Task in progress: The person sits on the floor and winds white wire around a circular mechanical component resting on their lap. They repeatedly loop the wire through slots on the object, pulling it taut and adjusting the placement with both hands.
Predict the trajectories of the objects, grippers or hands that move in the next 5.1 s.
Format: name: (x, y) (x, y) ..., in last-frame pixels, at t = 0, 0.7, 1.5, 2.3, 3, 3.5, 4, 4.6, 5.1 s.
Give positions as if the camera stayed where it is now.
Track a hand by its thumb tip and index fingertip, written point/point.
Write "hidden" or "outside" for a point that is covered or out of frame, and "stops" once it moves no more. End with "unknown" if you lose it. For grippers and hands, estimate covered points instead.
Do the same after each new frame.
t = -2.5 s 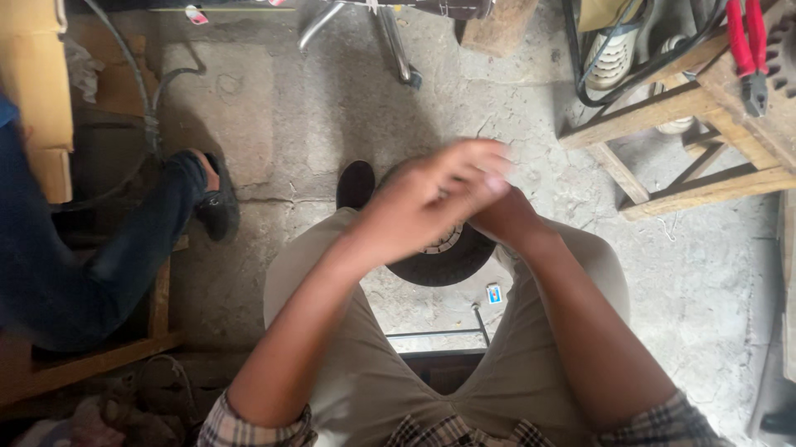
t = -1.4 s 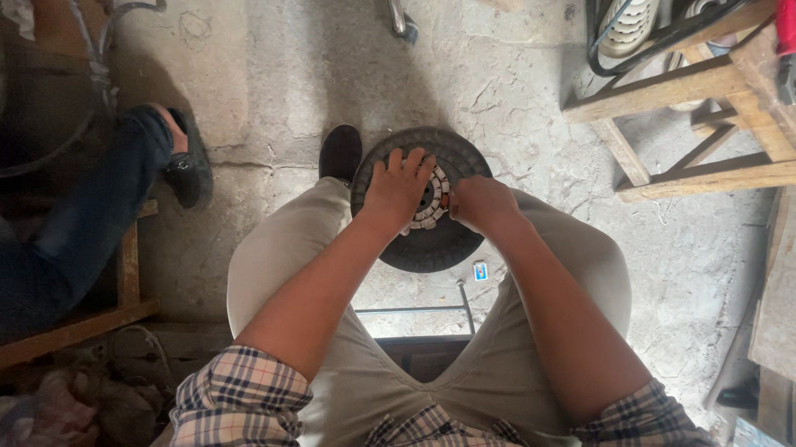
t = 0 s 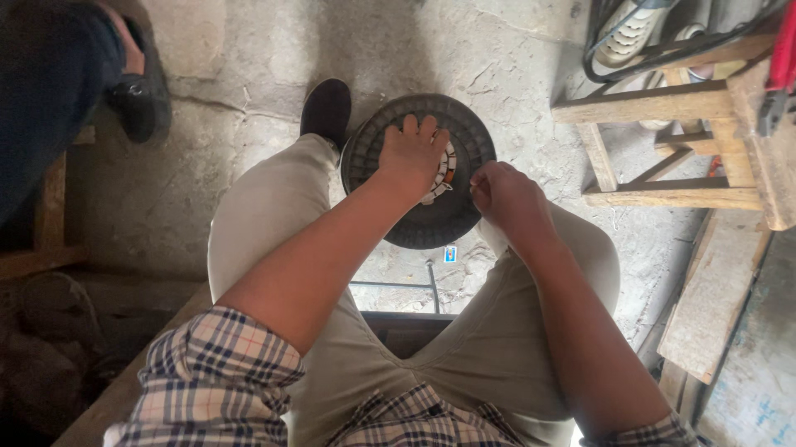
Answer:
thin white wire: (448, 187) (446, 192) (449, 184) (450, 186) (451, 191) (454, 195) (430, 198) (442, 195) (451, 190)
left hand: (420, 189)/(441, 130) (430, 172)/(436, 159) (439, 180)/(441, 169) (428, 183)/(433, 176) (428, 152)/(435, 144) (428, 143)/(433, 138) (442, 155)/(442, 141) (436, 149)/(441, 143) (435, 153)/(441, 146)
right hand: (476, 189)/(478, 181) (458, 205)/(465, 199) (466, 189)/(467, 190) (467, 195)/(476, 190) (455, 200)/(461, 203) (466, 194)/(466, 189) (441, 187)/(450, 187) (445, 196)/(452, 195) (456, 190)/(469, 177)

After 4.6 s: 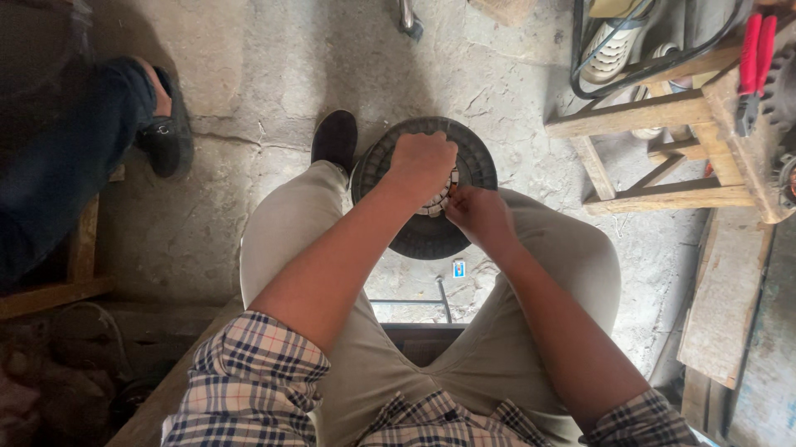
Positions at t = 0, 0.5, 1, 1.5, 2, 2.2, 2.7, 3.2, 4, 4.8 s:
thin white wire: (445, 206) (453, 201) (463, 199) (447, 202) (446, 200) (443, 200) (467, 208) (444, 197) hidden (445, 198)
left hand: (438, 164)/(442, 158) (437, 167)/(441, 160) (437, 167)/(440, 161) (437, 173)/(438, 164) (436, 168)/(440, 158) (437, 171)/(440, 158) (430, 171)/(434, 167) (433, 173)/(435, 167) (430, 188)/(430, 174) (426, 175)/(429, 171)
right hand: (448, 208)/(455, 206) (458, 201)/(470, 188) (492, 191)/(486, 189) (449, 200)/(452, 195) (451, 202)/(458, 199) (443, 199)/(452, 198) (501, 192)/(512, 187) (450, 197)/(455, 198) (433, 200)/(437, 209) (449, 197)/(450, 193)

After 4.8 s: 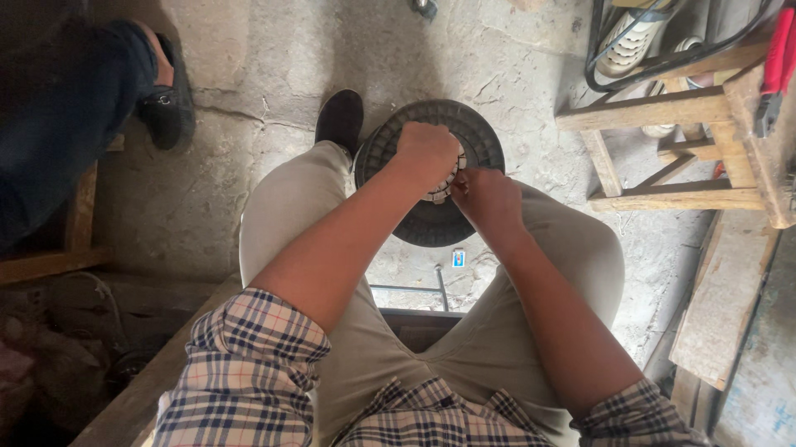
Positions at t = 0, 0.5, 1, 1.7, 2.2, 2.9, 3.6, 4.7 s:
right hand: (455, 188)/(456, 184) (459, 194)/(467, 190) (449, 185)/(456, 188) (465, 151)/(462, 176) (464, 191)/(467, 187) (455, 188)/(457, 189) (451, 192)/(454, 187) (457, 170)/(452, 172)

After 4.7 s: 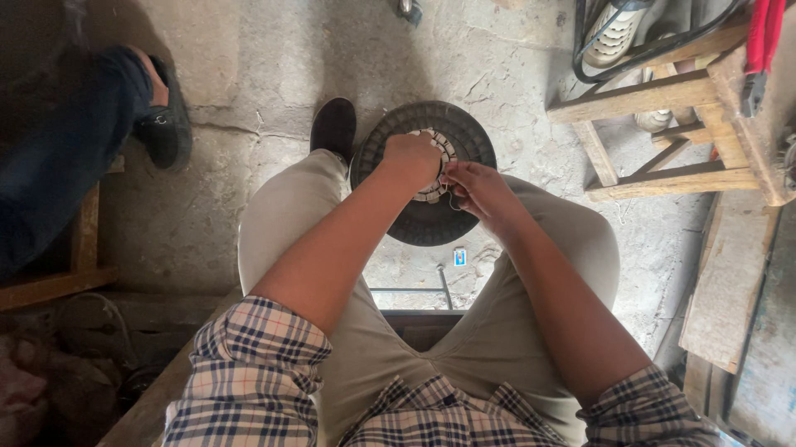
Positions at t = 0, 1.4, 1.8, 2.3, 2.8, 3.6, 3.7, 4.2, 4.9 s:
thin white wire: (450, 199) (443, 178) (452, 191) (459, 195) (444, 188) (446, 192) (447, 193) (448, 196) (446, 215)
right hand: (448, 170)/(443, 172) (448, 160)/(447, 185) (447, 168)/(439, 178) (473, 227)/(473, 215) (446, 188)/(452, 184) (437, 190)/(449, 179) (438, 185)/(443, 180) (462, 178)/(463, 196) (435, 198)/(441, 198)

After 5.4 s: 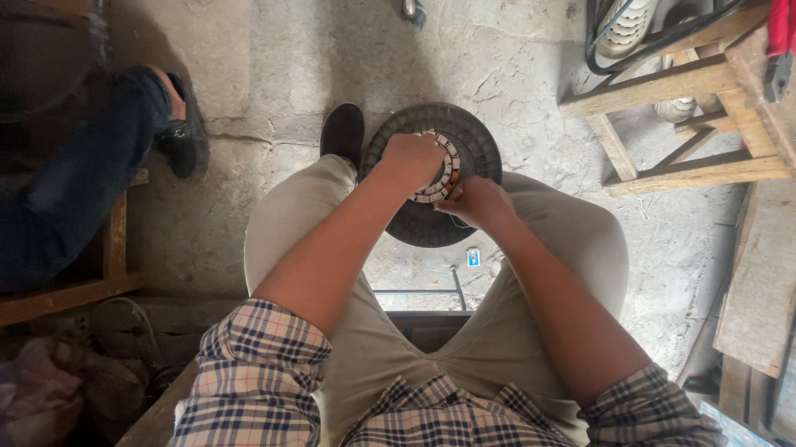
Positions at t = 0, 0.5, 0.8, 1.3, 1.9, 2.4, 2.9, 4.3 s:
thin white wire: (455, 220) (454, 215) (457, 215) (453, 216) (453, 211) (439, 185) (453, 211) (428, 189)
left hand: (426, 165)/(434, 158) (422, 149)/(431, 131) (416, 155)/(424, 130) (416, 158)/(424, 129) (414, 159)/(422, 127) (422, 164)/(423, 126) (412, 162)/(422, 125) (417, 167)/(424, 125)
right hand: (439, 209)/(450, 212) (454, 202)/(457, 199) (457, 199)/(464, 194) (445, 190)/(450, 188) (444, 183)/(455, 183) (429, 173)/(437, 191) (469, 196)/(474, 201) (424, 184)/(439, 212)

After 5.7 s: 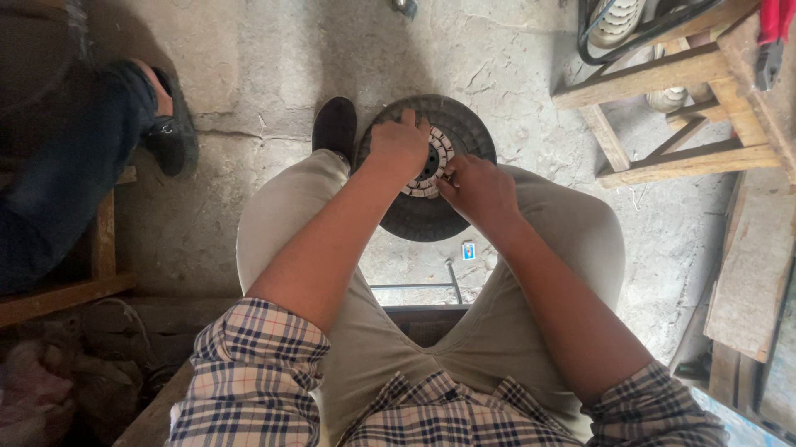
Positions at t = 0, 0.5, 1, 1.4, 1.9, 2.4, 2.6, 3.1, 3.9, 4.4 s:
thin white wire: (442, 181) (434, 180) (439, 177) (447, 186) (458, 205) (440, 177) (440, 177) (441, 179) (440, 181) (433, 173)
right hand: (438, 183)/(451, 176) (435, 181)/(443, 184) (440, 187)/(441, 180) (451, 150)/(454, 177) (452, 190)/(455, 185) (442, 183)/(448, 179) (443, 191)/(454, 186) (442, 189)/(444, 180) (438, 182)/(443, 179) (446, 204)/(445, 212)

